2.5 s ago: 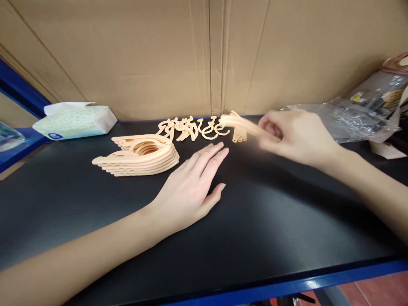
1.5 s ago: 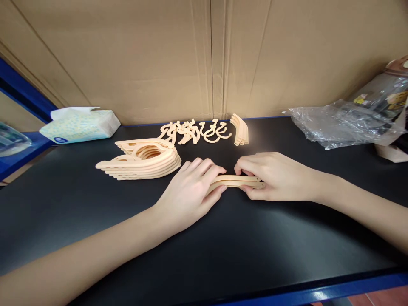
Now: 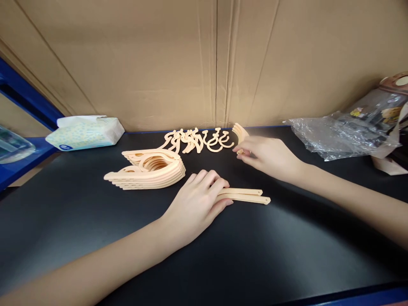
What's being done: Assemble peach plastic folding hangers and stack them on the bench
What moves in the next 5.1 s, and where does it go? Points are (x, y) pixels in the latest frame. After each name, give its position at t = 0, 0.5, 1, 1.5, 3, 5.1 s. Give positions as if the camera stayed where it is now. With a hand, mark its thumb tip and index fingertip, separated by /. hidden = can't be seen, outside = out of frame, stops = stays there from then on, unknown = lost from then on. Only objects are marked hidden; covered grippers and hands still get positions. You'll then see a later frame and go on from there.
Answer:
peach curved hanger arm: (237, 197) (237, 198) (241, 208) (241, 210) (246, 214) (242, 213)
peach curved hanger arm: (233, 191) (233, 191) (236, 201) (236, 202) (240, 206) (236, 205)
peach plastic hanger hook: (226, 142) (224, 141) (224, 142) (246, 179) (250, 184) (248, 184)
left hand: (231, 199)/(227, 192) (228, 198)/(228, 194) (230, 208)/(228, 205) (231, 211)/(229, 206) (234, 216)/(231, 210) (189, 127)/(175, 135)
right hand: (241, 154)/(237, 154) (228, 145)/(230, 148) (229, 146)/(232, 151) (233, 146)/(233, 149) (260, 194)/(255, 192) (253, 171)/(257, 175)

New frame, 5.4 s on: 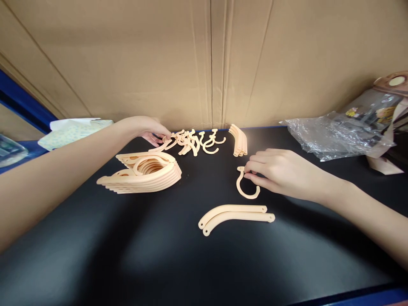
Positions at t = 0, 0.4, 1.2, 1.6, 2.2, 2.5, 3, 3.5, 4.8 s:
peach plastic hanger hook: (244, 187) (244, 187) (244, 188) (247, 190) (247, 194) (247, 194) (247, 194) (247, 194) (264, 187)
small peach hanger clip pieces: (167, 141) (163, 142) (218, 167) (220, 174) (218, 180) (216, 179) stops
left hand: (180, 135)/(175, 140) (180, 128)/(173, 130) (223, 163)/(224, 154) (221, 172)/(229, 168) (217, 183)/(225, 175) (207, 186)/(214, 185) (204, 189)/(217, 183) (204, 191)/(216, 183) (227, 224)/(220, 218)
right hand: (248, 174)/(251, 177) (248, 174)/(252, 177) (246, 185)/(245, 179) (245, 175)/(245, 178) (236, 182)/(230, 179) (236, 183)/(229, 178) (236, 184)/(228, 178) (237, 180)/(230, 176) (252, 173)/(252, 178)

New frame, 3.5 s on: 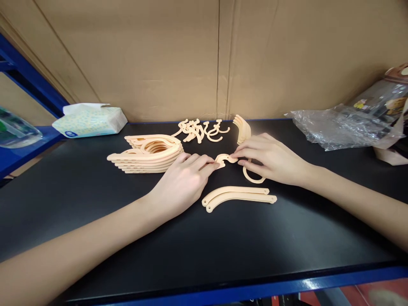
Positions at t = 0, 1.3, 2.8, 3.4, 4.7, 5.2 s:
peach curved hanger arm: (240, 196) (241, 196) (242, 201) (242, 202) (250, 198) (243, 198)
peach plastic hanger hook: (249, 176) (266, 168) (246, 151) (243, 148) stops
left hand: (207, 172)/(219, 166) (228, 201)/(222, 196) (226, 196)/(218, 197) (226, 197)/(219, 197) (229, 189)/(212, 194) (227, 196)/(222, 194)
right hand: (240, 162)/(233, 160) (254, 156)/(254, 162) (246, 154)/(250, 156) (245, 154)/(252, 158) stops

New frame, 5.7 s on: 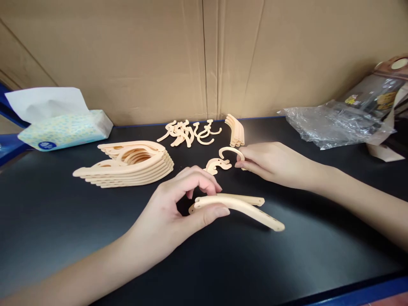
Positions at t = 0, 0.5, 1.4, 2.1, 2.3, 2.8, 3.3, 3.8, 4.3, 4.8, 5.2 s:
peach curved hanger arm: (237, 204) (206, 216) (197, 199) (200, 196) (203, 194) (211, 193) (215, 195) (213, 194) stops
left hand: (226, 206)/(215, 205) (206, 174)/(214, 190) (210, 195)/(218, 189) (208, 195)/(219, 194) (207, 196)/(222, 189) (211, 199)/(228, 184) (213, 198)/(231, 181) (206, 195)/(228, 178) (202, 194)/(226, 178) stops
right hand: (237, 162)/(248, 169) (238, 163)/(247, 170) (235, 160)/(244, 169) (233, 165)/(225, 156) (233, 166)/(222, 153) (231, 167)/(218, 147) (232, 167)/(216, 148) (231, 168)/(217, 147) (232, 166)/(228, 143) (231, 166)/(231, 144) (229, 169)/(230, 143)

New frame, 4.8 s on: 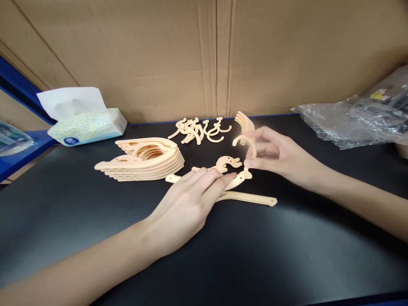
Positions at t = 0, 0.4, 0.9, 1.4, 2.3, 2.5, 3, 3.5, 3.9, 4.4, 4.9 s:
peach curved hanger arm: (223, 188) (224, 188) (223, 188) (215, 186) (211, 196) (213, 203) (195, 212) (196, 215) (199, 218) stops
peach curved hanger arm: (240, 196) (240, 196) (240, 196) (240, 196) (241, 199) (239, 193) (253, 189) (258, 178) (260, 176) (262, 189) (262, 194)
peach plastic hanger hook: (250, 147) (250, 147) (250, 148) (251, 145) (228, 150) (229, 151) (217, 159) (227, 162) (229, 166) (230, 164) (235, 165)
left hand: (214, 190)/(237, 177) (211, 188)/(236, 176) (212, 189)/(235, 176) (223, 187)/(230, 173) (223, 190)/(226, 182) (232, 191)/(231, 180) (223, 181)/(219, 192) (229, 184)/(237, 183) (233, 192)/(232, 194) (241, 197)/(230, 199) (233, 196)/(233, 203)
right hand: (243, 163)/(243, 141) (242, 166)/(242, 140) (241, 166)/(243, 143) (244, 157)/(246, 141) (237, 205)/(231, 196) (242, 190)/(235, 194) (240, 204)/(260, 192) (237, 195)/(250, 190) (235, 194)/(251, 188) (235, 205)/(255, 198) (238, 205)/(261, 204)

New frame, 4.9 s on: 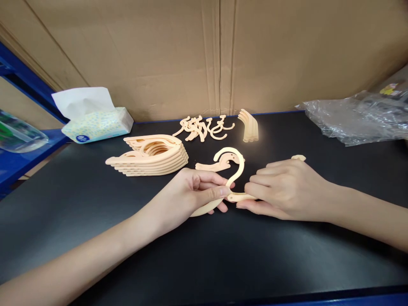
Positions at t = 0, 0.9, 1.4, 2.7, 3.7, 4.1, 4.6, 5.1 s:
peach curved hanger arm: (203, 210) (208, 209) (200, 202) (238, 212) (256, 192) (265, 183) (263, 183) (261, 178)
peach curved hanger arm: (264, 189) (262, 191) (256, 173) (246, 161) (250, 165) (257, 161) (262, 158) (262, 154)
peach plastic hanger hook: (237, 161) (241, 165) (242, 169) (244, 169) (255, 174) (260, 170) (260, 166) (260, 162)
left hand: (235, 190)/(235, 196) (235, 191)/(240, 204) (237, 204)/(224, 210) (239, 218)/(246, 199) (230, 196)/(234, 192) (230, 192)/(235, 179) (219, 175)/(222, 171) (213, 173)/(224, 159)
right hand: (240, 198)/(262, 198) (241, 198)/(259, 196) (242, 200)/(249, 169) (251, 166)/(248, 170) (260, 161)/(252, 169) (266, 159)/(261, 166) (254, 183)/(256, 188) (260, 181)/(260, 188)

